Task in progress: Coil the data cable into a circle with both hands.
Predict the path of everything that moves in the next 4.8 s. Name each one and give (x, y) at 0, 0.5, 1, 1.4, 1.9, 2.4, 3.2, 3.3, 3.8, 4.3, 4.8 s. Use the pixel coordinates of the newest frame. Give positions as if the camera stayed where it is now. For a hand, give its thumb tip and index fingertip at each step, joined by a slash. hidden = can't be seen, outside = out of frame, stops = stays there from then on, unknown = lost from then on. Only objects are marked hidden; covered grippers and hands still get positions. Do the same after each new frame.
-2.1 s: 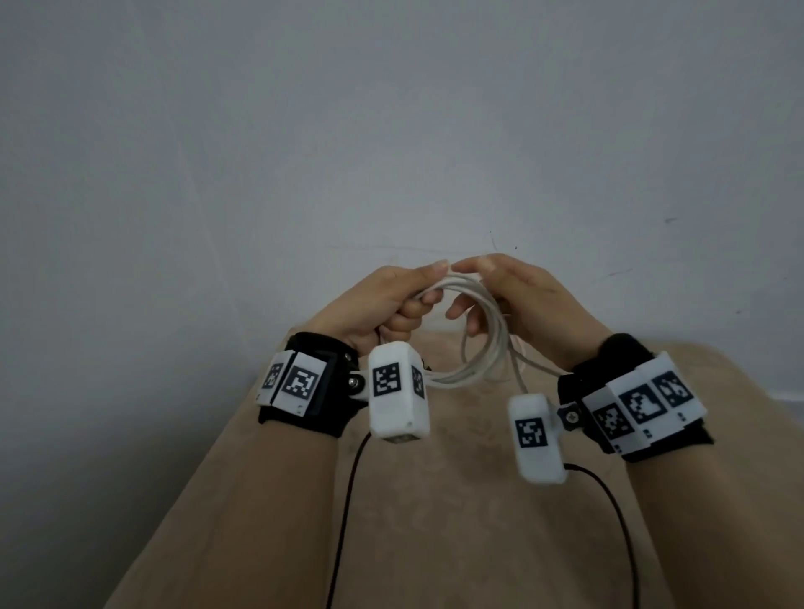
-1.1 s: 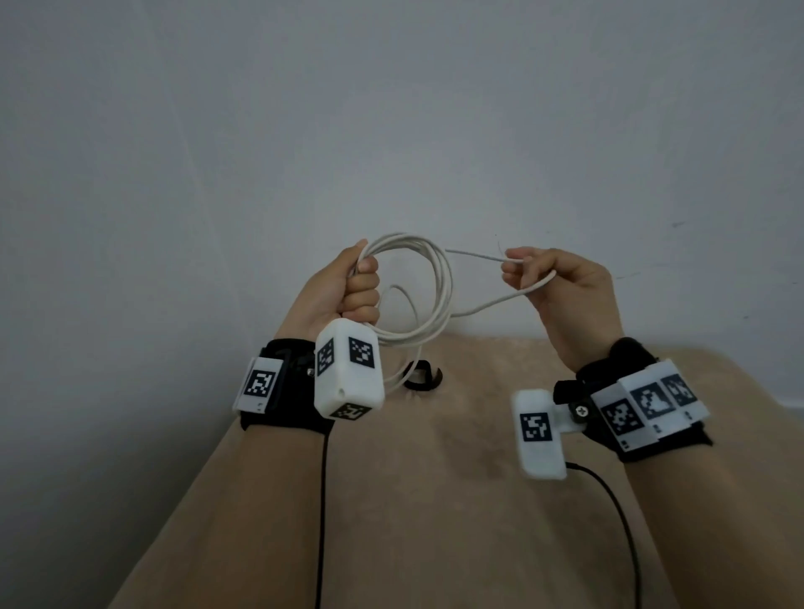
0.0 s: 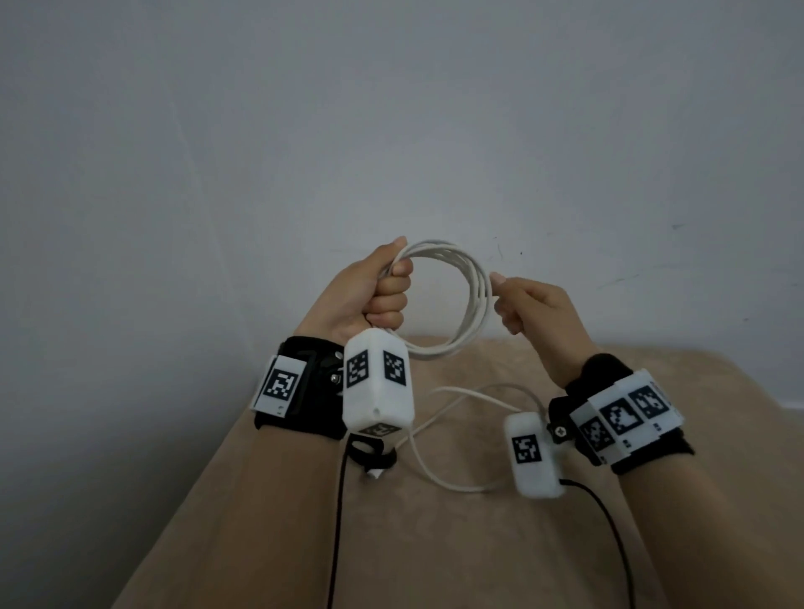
white data cable: (437, 298) (445, 292) (455, 286) (454, 325) (458, 322) (450, 298) (442, 332) (433, 324) (412, 288) (436, 274) (447, 283)
left hand: (403, 237)/(395, 268) (408, 232)/(399, 266) (409, 242)/(417, 267) (443, 247)/(441, 292) (460, 254)/(429, 284) (427, 226)/(400, 267) (447, 261)/(424, 299) (430, 253)/(410, 291) (379, 225)/(374, 263) (389, 219)/(391, 257) (410, 227)/(412, 267)
right hand: (495, 274)/(481, 307) (469, 296)/(467, 286) (496, 268)/(477, 257) (479, 288)/(459, 287) (476, 290)/(461, 271) (482, 285)/(468, 277) (467, 292)/(460, 273) (483, 292)/(481, 261) (498, 276)/(485, 276) (487, 275)/(458, 276) (475, 280)/(469, 290)

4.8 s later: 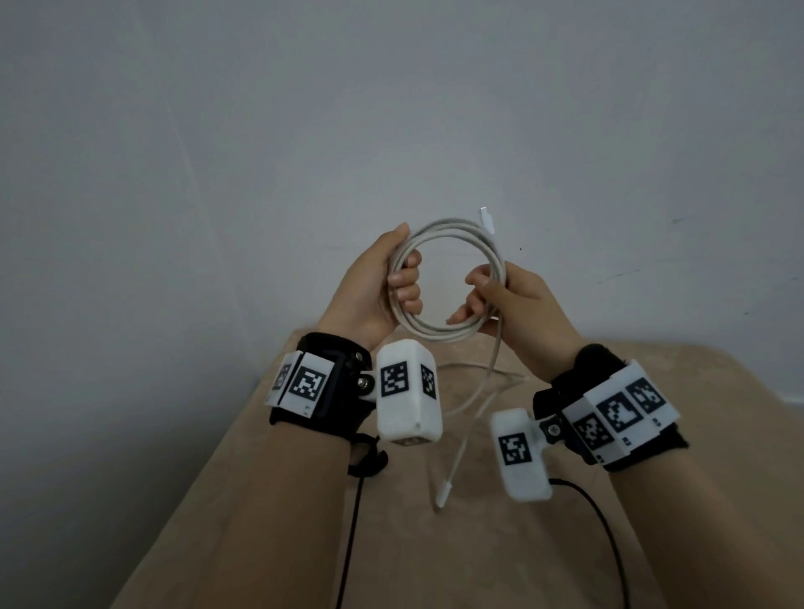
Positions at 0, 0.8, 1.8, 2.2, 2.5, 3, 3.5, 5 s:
white data cable: (446, 279) (451, 353) (433, 277) (435, 276) (441, 274) (449, 336) (428, 287) (444, 326)
left hand: (408, 222)/(410, 263) (458, 274)/(440, 318) (388, 221)/(381, 256) (390, 222)/(385, 256) (396, 231)/(391, 261) (462, 266)/(438, 301) (405, 218)/(386, 256) (447, 270)/(443, 300)
right hand: (474, 275)/(468, 286) (458, 311)/(446, 316) (502, 274)/(485, 281) (474, 265)/(466, 272) (483, 267)/(478, 279) (467, 298)/(458, 307) (519, 250)/(502, 262) (465, 302)/(463, 316)

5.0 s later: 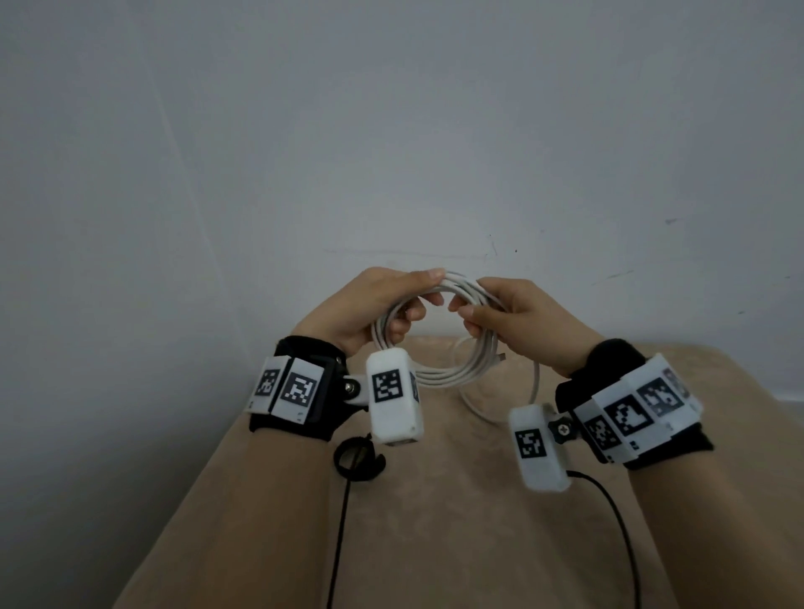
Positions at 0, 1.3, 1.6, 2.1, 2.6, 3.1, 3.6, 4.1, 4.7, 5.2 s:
white data cable: (440, 329) (425, 272) (439, 267) (449, 285) (445, 353) (436, 301) (420, 265) (438, 268) (449, 354) (421, 299)
left hand: (442, 273)/(439, 303) (376, 215)/(378, 255) (388, 213)/(393, 253) (407, 222)/(414, 260) (458, 261)/(448, 318) (407, 231)/(402, 269) (367, 215)/(378, 249) (386, 227)/(400, 253) (463, 278)/(452, 318) (405, 234)/(380, 268)
right hand: (460, 305)/(459, 318) (499, 263)/(478, 283) (491, 251)/(455, 281) (481, 280)/(488, 298) (465, 327)/(490, 336) (482, 255)/(482, 290) (470, 260)/(461, 290) (477, 266)/(490, 291) (469, 318)/(499, 325) (518, 248)/(508, 278)

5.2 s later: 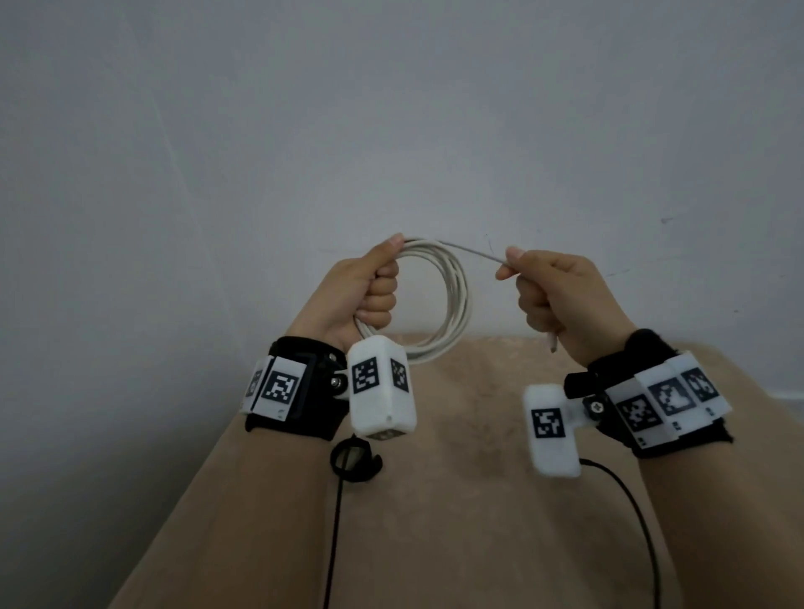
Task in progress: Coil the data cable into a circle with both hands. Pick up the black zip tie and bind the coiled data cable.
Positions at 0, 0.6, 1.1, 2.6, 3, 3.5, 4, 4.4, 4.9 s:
white data cable: (417, 299) (432, 278) (440, 267) (446, 344) (428, 375) (458, 335) (456, 329) (467, 328) (468, 320)
black cable tie strap: (356, 460) (356, 460) (356, 460) (356, 460) (383, 488) (435, 298) (474, 287) (458, 302) (478, 285)
left hand: (401, 234)/(376, 268) (389, 218)/(383, 259) (387, 214)/(389, 258) (420, 320)/(418, 339) (360, 448)/(362, 432) (400, 309)/(394, 307) (443, 289)/(443, 286) (449, 285)/(440, 285) (448, 290)/(448, 296)
right hand: (514, 247)/(504, 277) (482, 238)/(495, 271) (462, 274)/(471, 284) (459, 322)/(491, 312) (436, 348)/(463, 331) (473, 313)/(507, 308) (465, 265)/(459, 293) (463, 291)/(488, 298) (466, 292)/(502, 298)

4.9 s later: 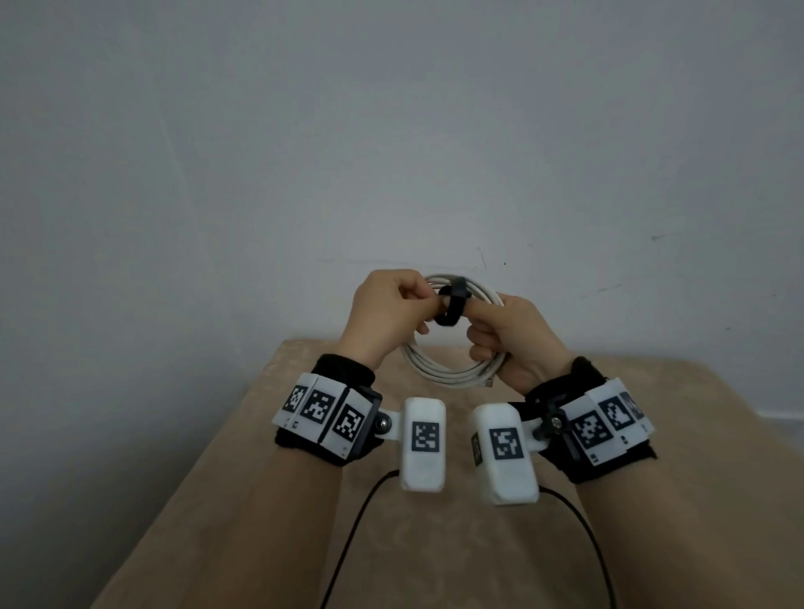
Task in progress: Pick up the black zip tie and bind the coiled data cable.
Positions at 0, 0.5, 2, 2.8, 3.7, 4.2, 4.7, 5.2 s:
white data cable: (455, 331) (454, 320) (468, 312) (453, 331) (455, 345) (463, 339) (466, 338) (469, 337)
black cable tie strap: (452, 301) (451, 313) (460, 268) (441, 264) (438, 284) (434, 299) (440, 306) (443, 307)
left hand: (437, 302)/(436, 308) (441, 311)/(447, 329) (454, 288)/(467, 295) (450, 268)/(445, 262) (446, 278)/(439, 278) (445, 292)/(442, 293) (446, 295)/(439, 304) (447, 297)/(443, 306)
right hand: (454, 304)/(488, 311) (457, 297)/(448, 297) (503, 265)/(475, 258) (476, 277)/(462, 289) (468, 287)/(456, 307) (462, 282)/(456, 310) (466, 285)/(461, 306) (459, 280)/(469, 292)

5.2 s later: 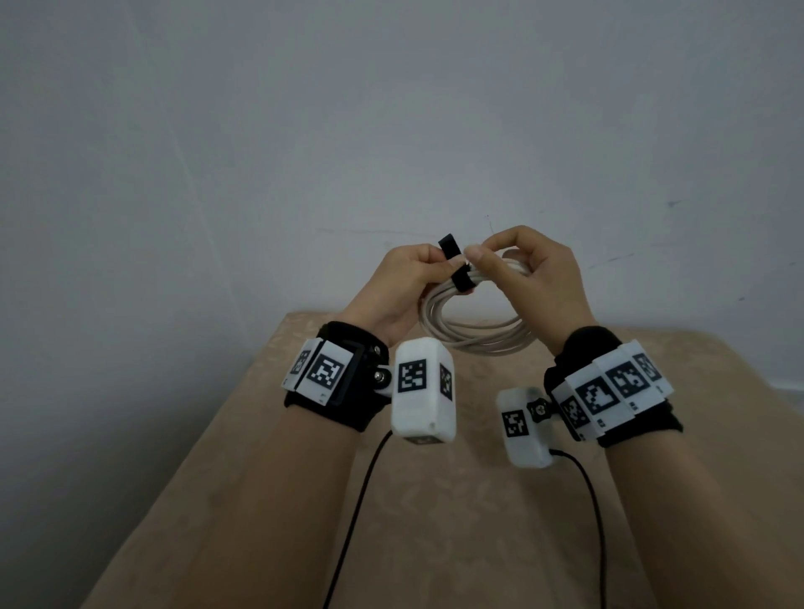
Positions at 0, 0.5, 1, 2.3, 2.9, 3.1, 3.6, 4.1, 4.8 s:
white data cable: (479, 305) (469, 311) (472, 319) (449, 314) (463, 316) (466, 316) (483, 321) (487, 321) (476, 315)
black cable tie strap: (457, 265) (447, 266) (458, 283) (437, 285) (448, 278) (451, 280) (479, 275) (488, 265) (492, 271)
left hand: (455, 264)/(452, 273) (446, 260)/(444, 269) (458, 261)/(468, 274) (431, 265)/(434, 277) (444, 260)/(454, 278) (451, 258)/(461, 276) (463, 267)/(488, 276) (501, 274)/(496, 283) (500, 281)/(475, 231)
right hand: (469, 245)/(479, 259) (449, 289)/(446, 236) (446, 289)/(452, 276) (441, 322)/(437, 310) (447, 302)/(443, 293) (450, 299)/(447, 293) (466, 255)/(463, 244) (478, 243)/(478, 228) (485, 250)/(481, 258)

